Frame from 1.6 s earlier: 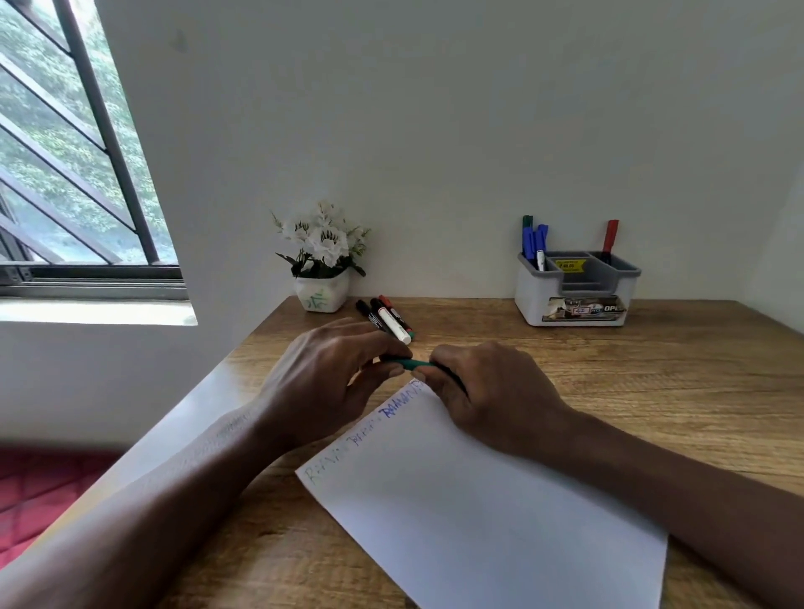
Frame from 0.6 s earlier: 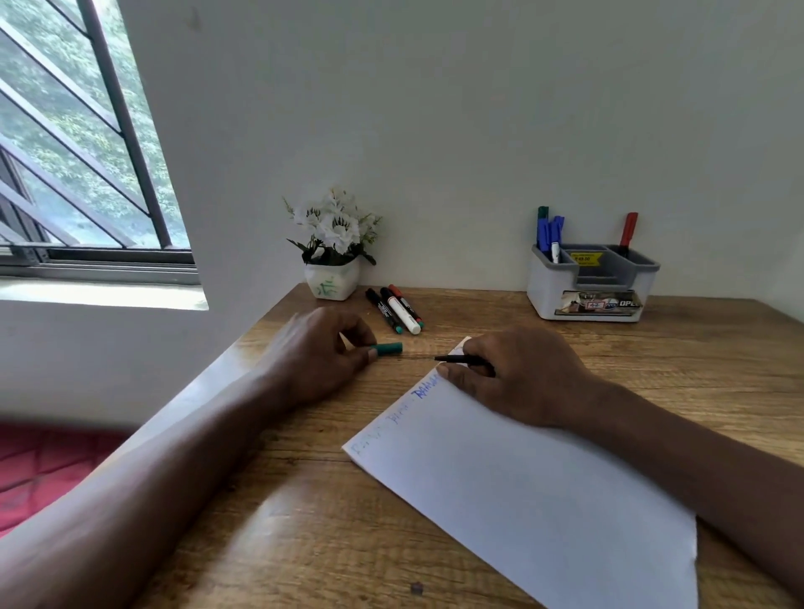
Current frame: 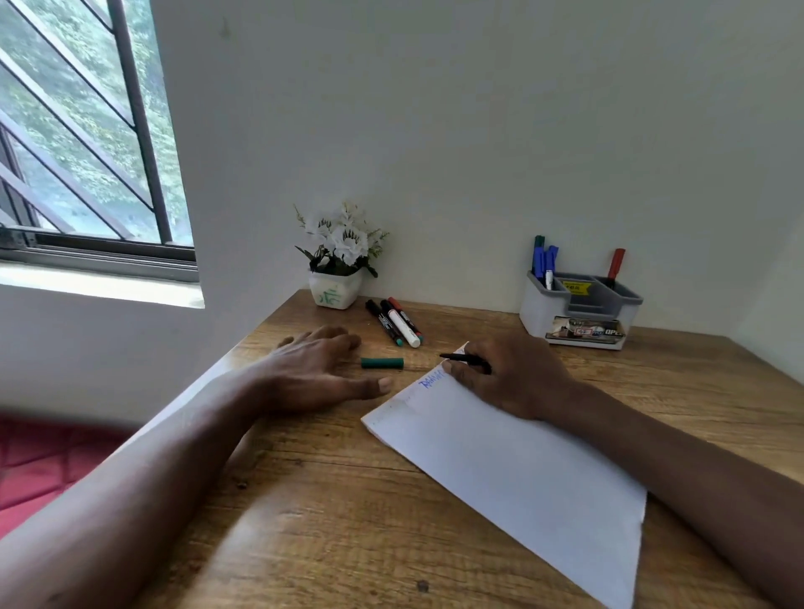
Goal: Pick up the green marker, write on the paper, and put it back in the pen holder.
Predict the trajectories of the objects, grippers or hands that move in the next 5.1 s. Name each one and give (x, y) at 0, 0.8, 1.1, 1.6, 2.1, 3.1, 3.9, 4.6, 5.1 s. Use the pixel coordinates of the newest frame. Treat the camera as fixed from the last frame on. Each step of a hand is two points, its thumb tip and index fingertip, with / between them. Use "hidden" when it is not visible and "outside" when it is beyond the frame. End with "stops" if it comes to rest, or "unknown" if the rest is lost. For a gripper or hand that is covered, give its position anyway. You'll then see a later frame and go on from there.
green marker with black barrel: (475, 360) (461, 386) (456, 367) (440, 397) (441, 377) (446, 382) (450, 378) (456, 377) (459, 372)
white sheet of paper: (515, 462) (510, 439) stops
right hand: (447, 359)/(479, 374) (449, 375)/(405, 361) (425, 345)/(412, 368) (386, 419)/(382, 418) (391, 405)/(400, 415) (391, 406)/(399, 411) (398, 402)/(405, 411) (401, 396)/(411, 406) (407, 391)/(415, 402)

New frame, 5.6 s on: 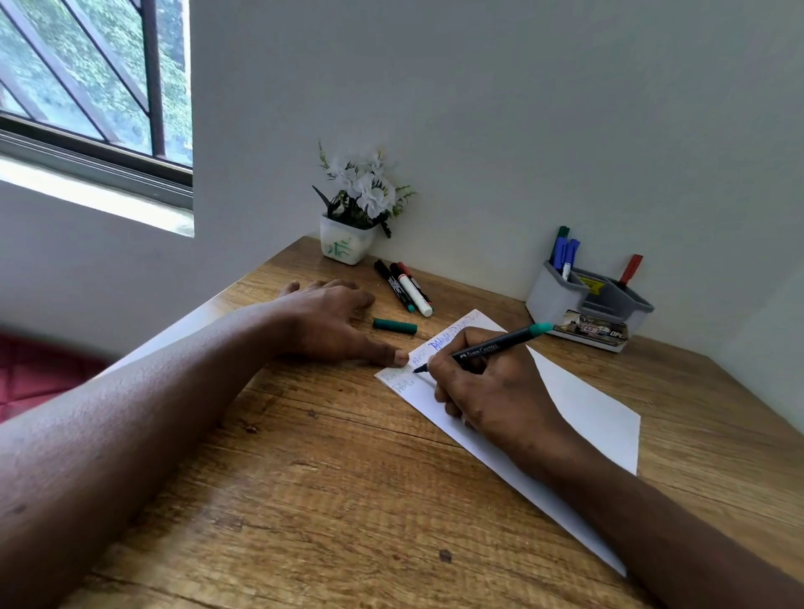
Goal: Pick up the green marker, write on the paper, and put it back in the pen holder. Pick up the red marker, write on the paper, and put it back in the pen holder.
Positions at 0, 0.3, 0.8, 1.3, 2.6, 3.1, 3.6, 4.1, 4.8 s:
green marker with black barrel: (485, 348) (520, 340) (521, 340) (525, 341) (528, 344) (518, 328) (632, 252) (655, 260) (636, 276)
green marker cap: (394, 326) (394, 326) (408, 317) (423, 309) (459, 325) (497, 290) (669, 208) (675, 234) (648, 259)
left hand: (409, 351)/(376, 296) (407, 316)/(391, 282) (401, 311)/(402, 306) (408, 309)/(420, 308) (448, 315)/(438, 315) (413, 330)/(387, 293) (416, 330)/(392, 293) (414, 324)/(399, 288) (419, 331)/(396, 292)
right hand: (429, 357)/(435, 369) (464, 336)/(446, 338) (491, 306)/(449, 317) (485, 321)/(460, 312) (482, 312)/(465, 320) (524, 297)/(489, 284) (635, 230)/(684, 185) (654, 262)/(688, 216) (574, 257)/(575, 231)

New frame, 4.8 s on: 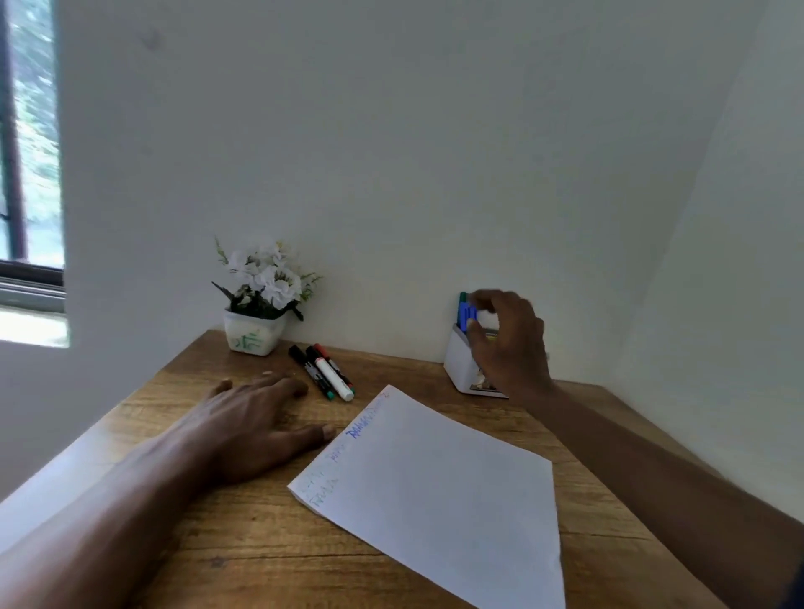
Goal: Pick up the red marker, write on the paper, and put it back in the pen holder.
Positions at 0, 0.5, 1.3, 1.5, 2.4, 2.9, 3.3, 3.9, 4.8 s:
green marker cap: (535, 313) (525, 327) stops
red marker with black barrel: (337, 368) (337, 368) (350, 322) (380, 352) (372, 414) (374, 420) (377, 420) (397, 430) (409, 429)
red marker cap: (323, 352) (323, 352) (325, 309) (340, 343) (336, 402) (306, 415) (294, 417) stops
left hand: (337, 426)/(312, 381) (335, 425)/(309, 384) (333, 425)/(307, 380) (331, 415)/(312, 356) (336, 403)/(343, 392) (318, 410)/(299, 409) (326, 426)/(284, 380) (328, 452)/(278, 381) (323, 454)/(287, 384)
right hand: (474, 324)/(470, 301) (344, 359)/(341, 355) (341, 326)/(336, 315) (362, 352)/(350, 339) (353, 408)/(350, 407) (356, 419)/(359, 410) (344, 435)/(371, 431) (373, 397)/(345, 384) (352, 466)/(343, 458)

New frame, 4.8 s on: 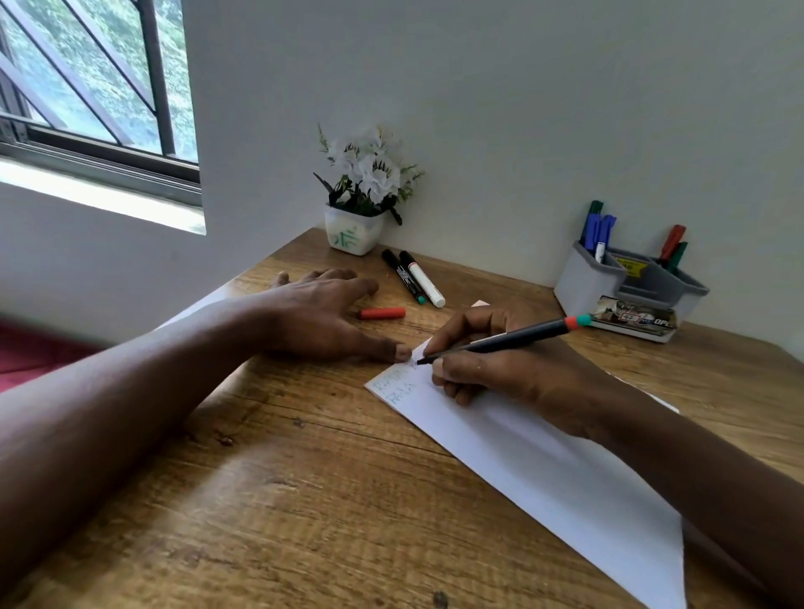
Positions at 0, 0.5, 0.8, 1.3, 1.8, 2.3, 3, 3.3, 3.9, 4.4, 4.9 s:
red marker with black barrel: (505, 340) (487, 324) (485, 324) (494, 319) (495, 322) (500, 316) (502, 318) (501, 318) (500, 319) (501, 317) (534, 311)
left hand: (407, 351)/(379, 282) (408, 348)/(380, 287) (407, 349)/(381, 287) (407, 349)/(380, 286) (408, 348)/(378, 288) (408, 348)/(378, 285) (408, 348)/(377, 287) (408, 348)/(377, 287) (409, 348)/(379, 285) (407, 345)/(380, 283) (413, 313)/(395, 294)
right hand: (435, 367)/(427, 357) (421, 366)/(432, 370) (417, 360)/(427, 368) (424, 360)/(438, 369) (425, 360)/(436, 369) (429, 357)/(439, 367) (432, 353)/(439, 363) (433, 351)/(436, 360) (437, 348)/(438, 358) (438, 342)/(438, 352) (488, 296)/(456, 294)

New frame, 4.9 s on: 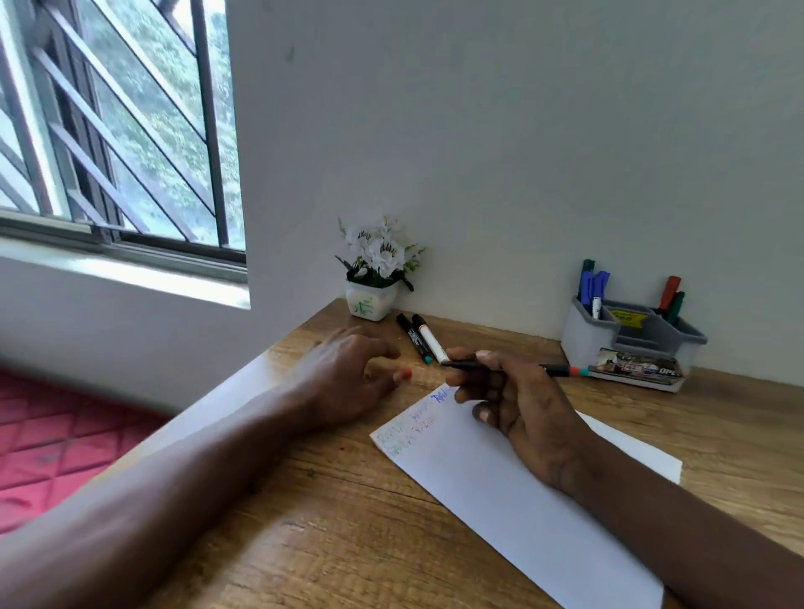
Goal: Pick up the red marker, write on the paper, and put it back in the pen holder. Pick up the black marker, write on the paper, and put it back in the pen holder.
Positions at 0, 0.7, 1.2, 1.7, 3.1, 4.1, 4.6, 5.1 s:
red marker with black barrel: (518, 368) (507, 369) (501, 370) (500, 357) (678, 278) (676, 321) stops
red marker cap: (402, 373) (413, 361) (427, 367) (437, 369) (715, 230) (681, 302) stops
left hand: (413, 373)/(402, 356) (411, 362)/(426, 358) (423, 367)/(433, 364) (429, 382)/(429, 376) (426, 390)/(406, 348) stops
right hand: (476, 356)/(448, 356) (467, 363)/(457, 358) (460, 365)/(453, 367) (449, 358)/(451, 370) (687, 263)/(723, 229) (566, 299)/(562, 283) (437, 326)/(430, 320) (425, 339)/(434, 324)

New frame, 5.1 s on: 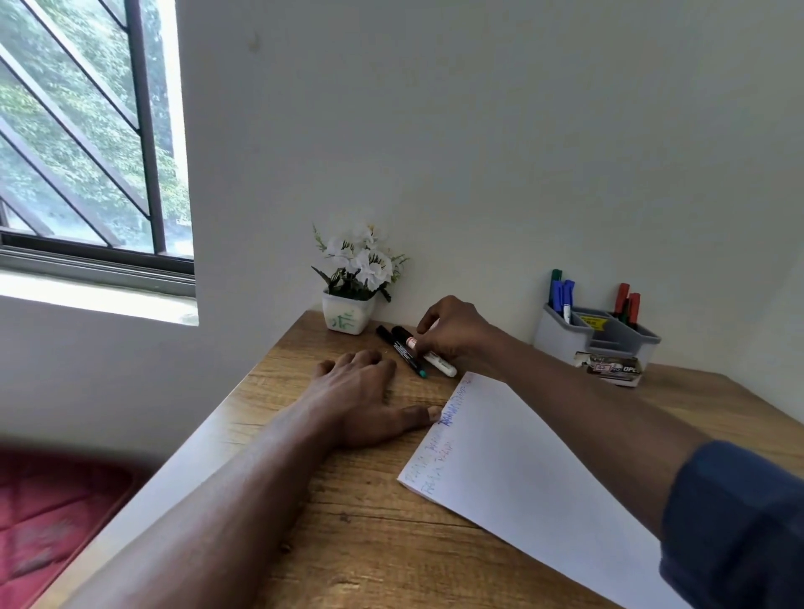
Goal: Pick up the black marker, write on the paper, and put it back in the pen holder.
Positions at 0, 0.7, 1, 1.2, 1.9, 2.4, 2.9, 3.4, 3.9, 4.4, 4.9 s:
white-barrelled black whiteboard marker: (431, 357) (529, 404) (514, 410) (516, 408) (508, 415) (537, 409) (521, 420) (533, 424) (550, 398) (515, 404) (510, 405)
black marker cap: (402, 335) (475, 385) (474, 392) (478, 394) (475, 405) (413, 355) (396, 390) (396, 397) stops
left hand: (440, 410)/(398, 361) (469, 392)/(475, 336) (480, 397)/(476, 374) (480, 395)/(474, 374) (475, 408)/(466, 384) (420, 363)/(419, 335) (404, 400)/(402, 385) (445, 405)/(375, 350) (437, 423)/(377, 344) (436, 426)/(384, 349) (438, 427)/(387, 351)
right hand: (414, 352)/(420, 336) (502, 397)/(487, 377) (496, 412)/(476, 379) (493, 408)/(475, 382) (484, 419)/(495, 413) (512, 386)/(497, 395) (495, 414)/(475, 373) (508, 387)/(487, 361) (498, 391)/(483, 393) (462, 435)/(458, 419) (456, 432)/(483, 437)

